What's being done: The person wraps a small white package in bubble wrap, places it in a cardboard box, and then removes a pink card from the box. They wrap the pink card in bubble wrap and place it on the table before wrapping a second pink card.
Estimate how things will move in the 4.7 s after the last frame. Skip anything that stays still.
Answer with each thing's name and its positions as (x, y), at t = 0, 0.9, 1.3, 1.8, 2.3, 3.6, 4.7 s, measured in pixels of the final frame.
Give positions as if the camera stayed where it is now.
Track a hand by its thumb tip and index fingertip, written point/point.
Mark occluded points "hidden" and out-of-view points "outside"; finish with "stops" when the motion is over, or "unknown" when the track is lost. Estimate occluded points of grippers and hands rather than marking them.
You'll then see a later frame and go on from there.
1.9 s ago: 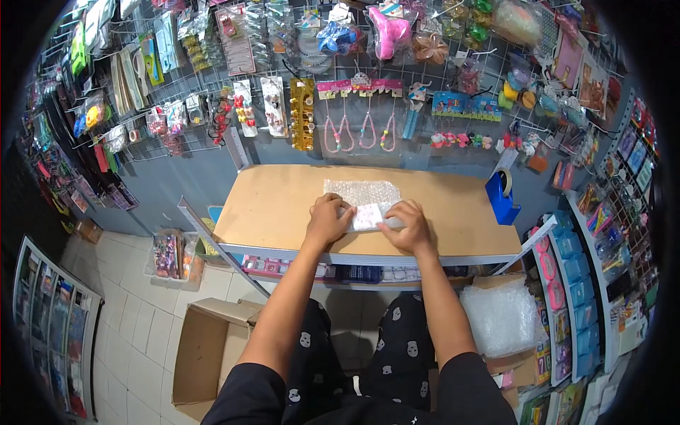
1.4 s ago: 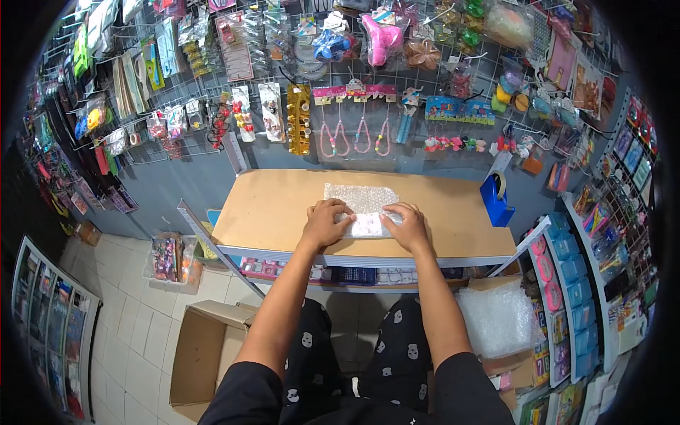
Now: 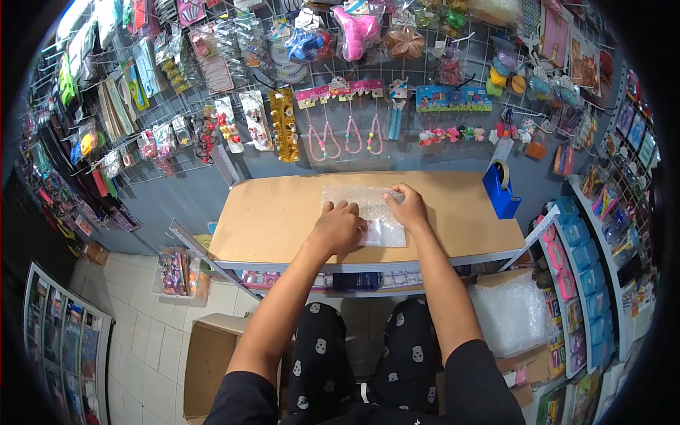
bubble wrap sheet: (365, 212) (353, 228) (353, 230) (358, 231) (365, 221) (358, 238) (358, 236)
left hand: (356, 233)/(360, 231) (365, 248)/(360, 238) (364, 257)/(356, 249) (354, 249)/(359, 238) (361, 251)/(361, 247) (339, 242)/(355, 240) (338, 247)/(360, 246)
right hand: (385, 195)/(392, 192) (381, 223)/(383, 222) (383, 232)/(385, 229) (382, 239)/(384, 235) (378, 237)/(379, 236) (382, 244)/(376, 238) (382, 265)/(370, 251)

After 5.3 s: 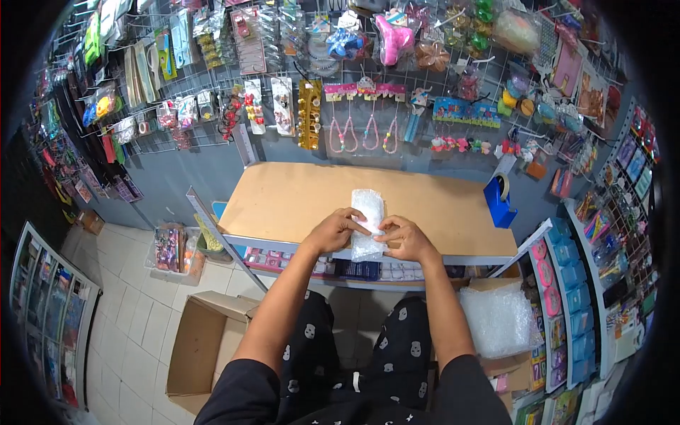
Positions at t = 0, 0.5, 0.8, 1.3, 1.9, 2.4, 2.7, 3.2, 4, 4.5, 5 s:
bubble wrap sheet: (368, 223) (373, 220) (374, 220) (373, 218) (374, 213) (374, 213) (373, 213) (373, 211) (374, 212) (379, 209) (390, 225)
left hand: (349, 230)/(369, 233) (351, 243)/(374, 230) (353, 248)/(374, 231) (358, 249)/(363, 232) (363, 229)/(357, 231) (363, 225)/(358, 230) (362, 221)/(358, 227) (361, 216)/(353, 227) (362, 218)/(360, 216) (372, 225)/(369, 219) (369, 233)/(376, 220)
right hand: (385, 254)/(375, 239) (387, 247)/(381, 233) (387, 246)/(381, 234) (386, 243)/(383, 235) (384, 235)/(387, 229) (385, 229)/(391, 231) (386, 225)/(390, 230) (386, 219)/(390, 228) (386, 224)/(384, 220) (384, 232)/(383, 224) (409, 213)/(408, 203)

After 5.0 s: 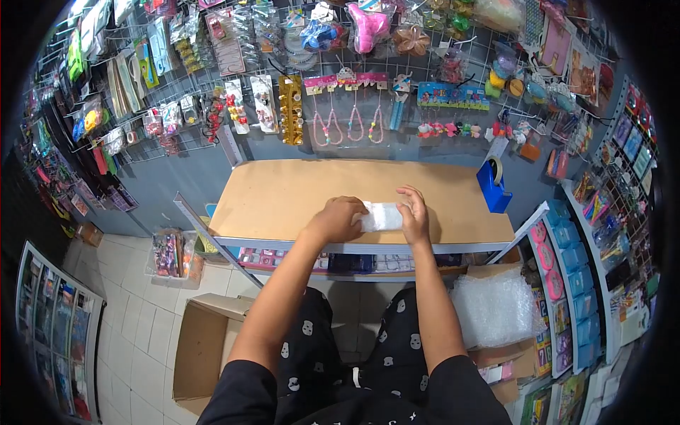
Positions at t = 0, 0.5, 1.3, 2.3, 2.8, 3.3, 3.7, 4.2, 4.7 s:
bubble wrap sheet: (379, 217) (364, 230) (359, 231) (358, 221) stops
left hand: (358, 226)/(364, 212) (343, 233)/(355, 211) (338, 245)/(361, 226) (352, 241)/(336, 238) (352, 228)/(349, 217) stops
right hand: (398, 203)/(397, 193) (378, 227)/(379, 228) (380, 240)/(368, 228) (370, 234)/(374, 230) (370, 225)/(371, 221) (371, 217)/(375, 221) (370, 217)/(370, 214) (369, 222)/(366, 209) (365, 226)/(364, 217)

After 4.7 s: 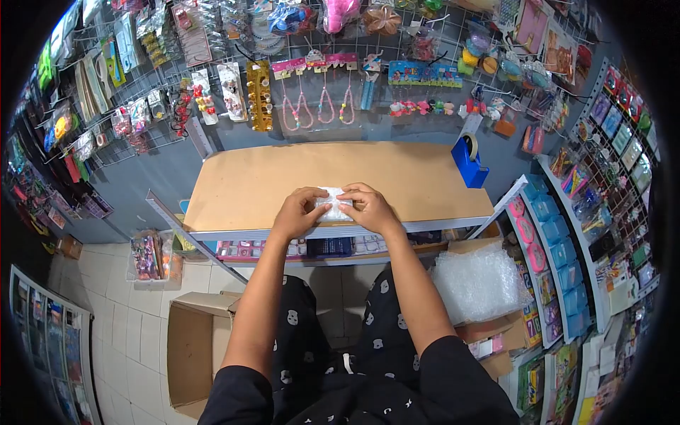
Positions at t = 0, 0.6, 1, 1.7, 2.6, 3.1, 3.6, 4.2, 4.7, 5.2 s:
strip of clear tape: hidden hidden hidden (478, 160) (478, 162) (482, 164) (481, 169) stops
right hand: (341, 208)/(339, 199) (340, 207)/(340, 198) (344, 205)/(344, 192) (481, 160)/(480, 159) (478, 164)/(480, 169) (484, 164)/(484, 165) (483, 170)/(483, 173) stops

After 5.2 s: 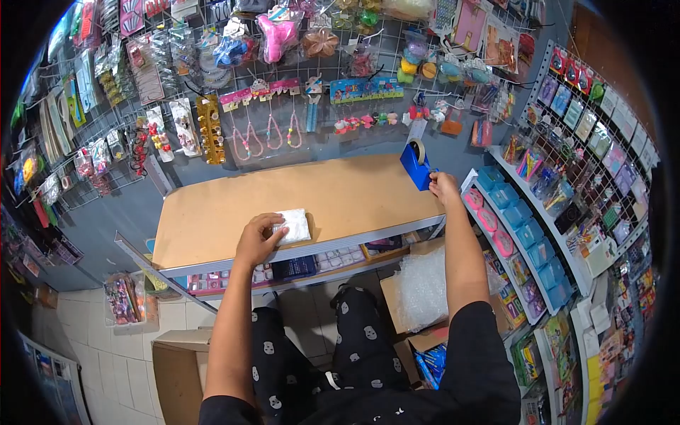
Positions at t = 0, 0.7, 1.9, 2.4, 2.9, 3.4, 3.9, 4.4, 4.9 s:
strip of clear tape: (429, 173) (432, 174) (288, 215) (295, 216) stops
left hand: (286, 230)/(283, 222) (285, 231)/(282, 222) (286, 228)/(282, 223) (285, 226)/(283, 223) (288, 228)/(285, 223) (289, 220)/(282, 211) (293, 213)/(291, 211) (293, 213)/(291, 211) (290, 215)/(287, 217)
right hand: (430, 173)/(429, 175) (432, 174)/(432, 176) (295, 230)/(287, 217) (297, 225)/(295, 208) stops

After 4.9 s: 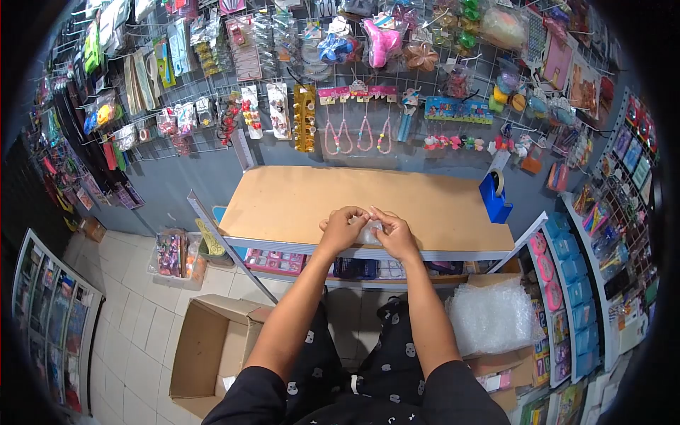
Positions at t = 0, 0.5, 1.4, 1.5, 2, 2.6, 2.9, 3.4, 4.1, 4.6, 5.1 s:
left hand: (367, 217)/(364, 217) (363, 223)/(362, 223) (367, 231)/(362, 219) (366, 236)/(363, 219) (363, 228)/(363, 226) (363, 228)/(363, 221) (363, 228)/(364, 221) (363, 229)/(363, 222) (363, 227)/(363, 221) (357, 219)/(356, 213) (365, 255)/(365, 215)
right hand: (372, 231)/(369, 208) (370, 230)/(374, 207) (382, 211)/(379, 214) (383, 212)/(381, 212) (372, 229)/(381, 210) (375, 217)/(374, 218) (370, 218)/(371, 224) (370, 218)/(373, 222) (367, 223)/(377, 211) (359, 251)/(361, 225) (368, 228)/(368, 219)

